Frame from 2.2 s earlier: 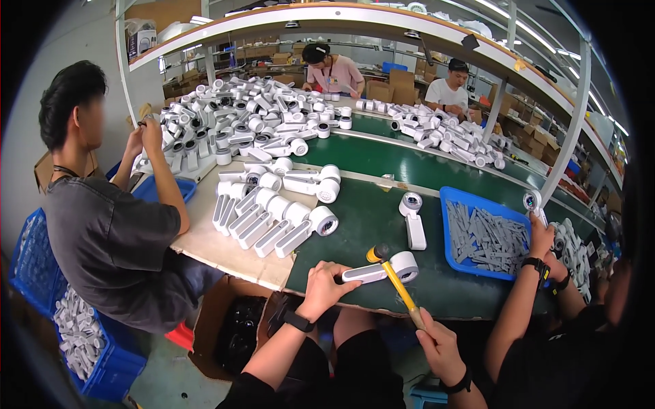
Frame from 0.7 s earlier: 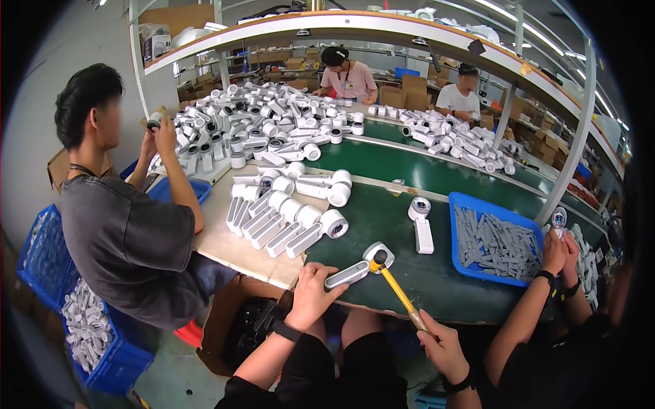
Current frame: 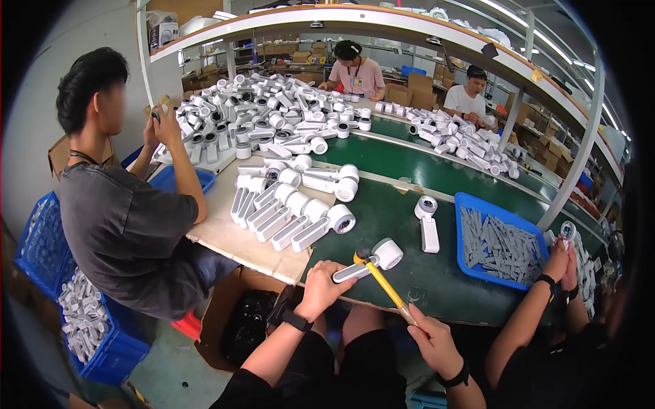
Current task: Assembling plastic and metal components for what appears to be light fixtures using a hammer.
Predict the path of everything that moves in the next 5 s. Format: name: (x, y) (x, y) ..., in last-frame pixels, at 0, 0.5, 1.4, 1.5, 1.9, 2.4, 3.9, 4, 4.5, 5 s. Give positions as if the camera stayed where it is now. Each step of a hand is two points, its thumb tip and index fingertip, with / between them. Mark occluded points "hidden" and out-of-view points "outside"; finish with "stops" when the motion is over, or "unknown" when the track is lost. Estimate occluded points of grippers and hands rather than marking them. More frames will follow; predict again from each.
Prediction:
yellow-handled mallet: (387, 287) (385, 291) (416, 298) (424, 302) (449, 311) (428, 306) (436, 277) (423, 285) (425, 277) (440, 268)
white plastic housing with grey strip: (366, 266) (369, 265) (348, 221) (351, 215) stops
white plastic housing with grey strip: (428, 223) (428, 223) (428, 223) (428, 223) (425, 220) (406, 248) (395, 265) stops
left hand: (353, 282)/(345, 273) (352, 282)/(345, 274) (340, 236)/(332, 224) (352, 228)/(346, 216) (435, 258)/(436, 245) (386, 268)/(388, 242) (374, 277)/(369, 265) stops
right hand: (410, 331)/(412, 306) (410, 335)/(410, 310) (423, 345)/(428, 321) (428, 348)/(434, 327) (447, 354)/(453, 335) (431, 353)/(437, 332) (439, 328)/(444, 302) (438, 327)/(442, 302) (439, 329)/(442, 303) (443, 326)/(448, 301)

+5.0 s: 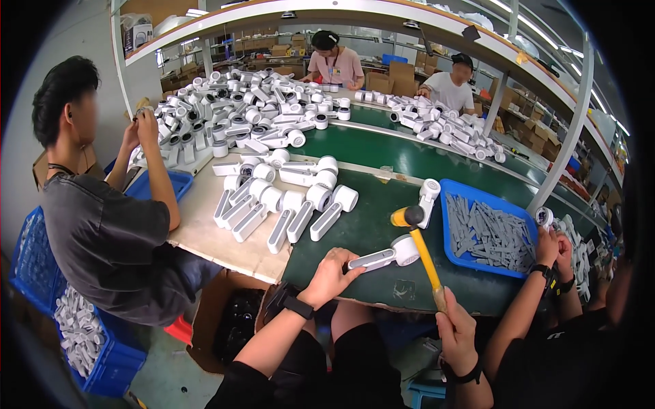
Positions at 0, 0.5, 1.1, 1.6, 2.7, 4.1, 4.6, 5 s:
yellow-handled mallet: (426, 260) (400, 279) (390, 281) (399, 283) (422, 273) (367, 285) (389, 272) (407, 287)
white plastic housing with grey strip: (382, 258) (380, 259) (383, 258) (384, 257) (377, 254) (357, 251) (366, 245) (326, 218)
left hand: (362, 270)/(355, 262) (363, 272)/(356, 262) (362, 275)/(354, 265) (362, 274)/(356, 264) (351, 260)/(356, 252) (342, 271)/(333, 264) (356, 260)/(350, 245) (314, 230)/(317, 215)
right hand: (432, 320)/(436, 293) (423, 324)/(425, 298) (416, 328)/(416, 302) (420, 327)/(423, 302) (431, 328)/(436, 301) (397, 329)/(396, 304) (408, 314)/(411, 291) (418, 330)/(425, 306)

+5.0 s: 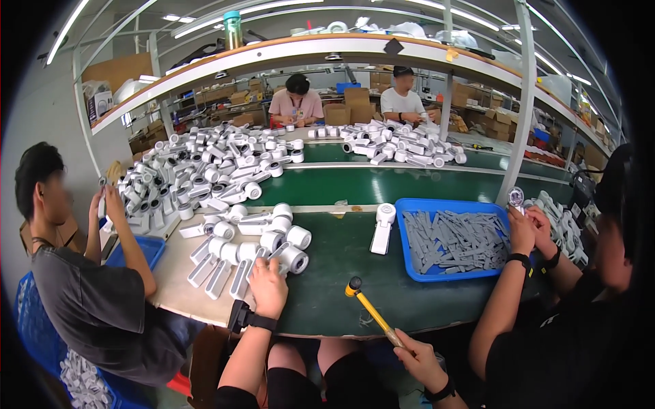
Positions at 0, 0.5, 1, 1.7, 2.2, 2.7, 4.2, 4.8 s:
yellow-handled mallet: (375, 314) (401, 322) (405, 323) (362, 307) (365, 302) (354, 300) (343, 321) (367, 308)
white plastic housing with grey strip: (383, 228) (384, 227) (375, 246) (339, 290) stops
left hand: (277, 276)/(276, 262) (377, 260)/(361, 238) (364, 268)/(357, 253) (327, 305)/(320, 297) (330, 304)/(323, 296) (322, 309)/(315, 303) stops
right hand: (395, 351)/(397, 328) (410, 363)/(415, 343) (418, 365)/(422, 344) (396, 346)/(394, 321) (390, 347)/(386, 324) (386, 346)/(382, 319) (381, 355)/(377, 331) (397, 346)/(395, 323)

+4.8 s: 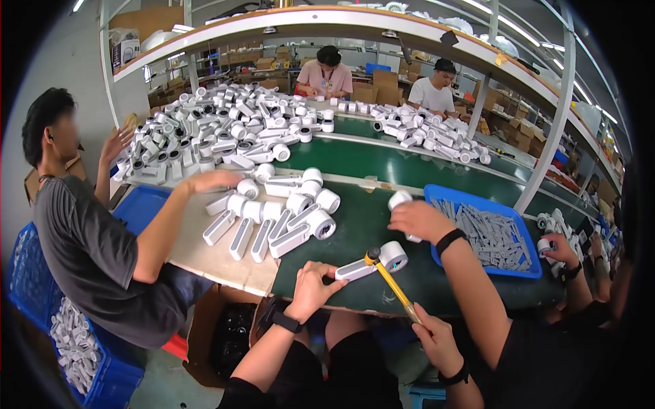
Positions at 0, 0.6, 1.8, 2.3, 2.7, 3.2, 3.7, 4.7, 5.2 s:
yellow-handled mallet: (393, 285) (400, 285) (344, 296) (374, 274) (419, 280) (433, 311) (426, 316) (408, 287) (405, 287)
white plastic housing with grey strip: (368, 265) (361, 261) (341, 260) (349, 253) (325, 232) (316, 239) stops
white plastic housing with grey strip: (403, 212) (403, 212) (403, 212) (403, 212) (403, 212) (404, 219) (392, 225) (382, 269) (385, 268)
left hand: (343, 283)/(337, 275) (333, 261)/(343, 258) (323, 281)/(315, 271) (342, 265)/(336, 251) (318, 244)/(314, 230) (414, 247)/(392, 219) (373, 252)/(369, 223) (365, 281)/(359, 263) (368, 271)/(369, 264)
right hand: (416, 328)/(418, 305) (415, 334)/(418, 310) (382, 334)/(379, 309) (397, 316)/(398, 293) (425, 329)/(429, 307) (433, 352)/(441, 333) (426, 354)/(434, 334) (422, 333)/(427, 309) (422, 334)/(426, 309)

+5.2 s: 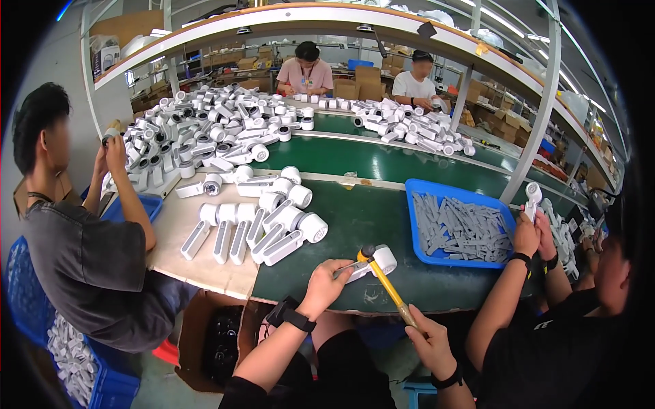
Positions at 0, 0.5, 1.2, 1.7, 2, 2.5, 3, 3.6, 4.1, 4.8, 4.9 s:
yellow-handled mallet: (388, 285) (384, 288) (377, 291) (357, 296) (355, 300) (365, 293) (389, 286) (393, 287) (384, 288) (352, 290) (350, 289)
white plastic housing with grey strip: (365, 267) (361, 269) (360, 268) (357, 270) (358, 271) (355, 272) (355, 272) (355, 273) (336, 264) (328, 268) (328, 268)
left hand: (349, 270)/(350, 262) (342, 280)/(338, 269) (344, 282)/(337, 273) (335, 286)/(330, 277) (335, 287)/(325, 277) (336, 287)/(329, 278) (336, 287)/(331, 277) (336, 285)/(329, 276) (313, 270)/(327, 271) (317, 288)/(308, 278) (317, 288)/(309, 278)
right hand: (408, 332)/(411, 306) (406, 331)/(407, 306) (402, 333)/(401, 308) (391, 336)/(389, 310) (390, 339)/(388, 314) (391, 338)/(390, 312) (408, 337)/(410, 311) (410, 331)/(412, 306) (406, 336)/(406, 311) (385, 330)/(382, 306) (382, 333)/(379, 309)

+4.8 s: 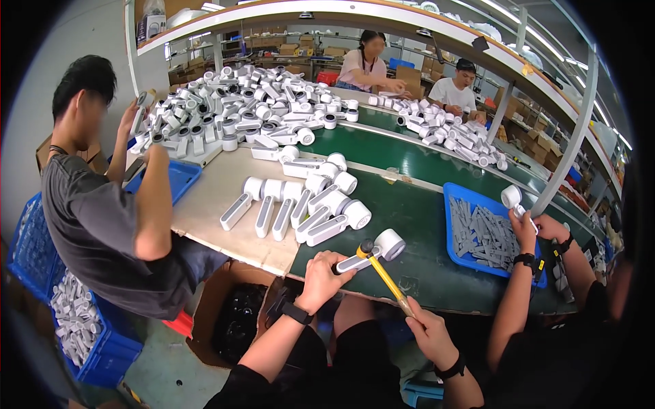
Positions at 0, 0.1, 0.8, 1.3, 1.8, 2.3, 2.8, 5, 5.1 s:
yellow-handled mallet: (387, 279) (386, 277) (401, 272) (416, 264) (426, 239) (375, 222) (371, 217) (364, 227) (363, 227)
white plastic housing with grey strip: (368, 255) (368, 255) (367, 256) (365, 232) (349, 216) stops
left hand: (351, 273)/(345, 263) (352, 273)/(344, 263) (350, 272)/(342, 263) (358, 244)/(349, 228) (334, 229)/(324, 217) (323, 249)/(320, 225) (293, 342)/(296, 339) (221, 333)/(222, 328) (217, 339)/(218, 334)
right hand: (412, 322)/(413, 298) (410, 324)/(410, 300) (420, 317)/(424, 294) (425, 309)/(429, 288) (424, 282)/(424, 261) (370, 236)/(366, 235) (365, 230)/(367, 222) (362, 236)/(348, 234) (362, 235)/(347, 234)

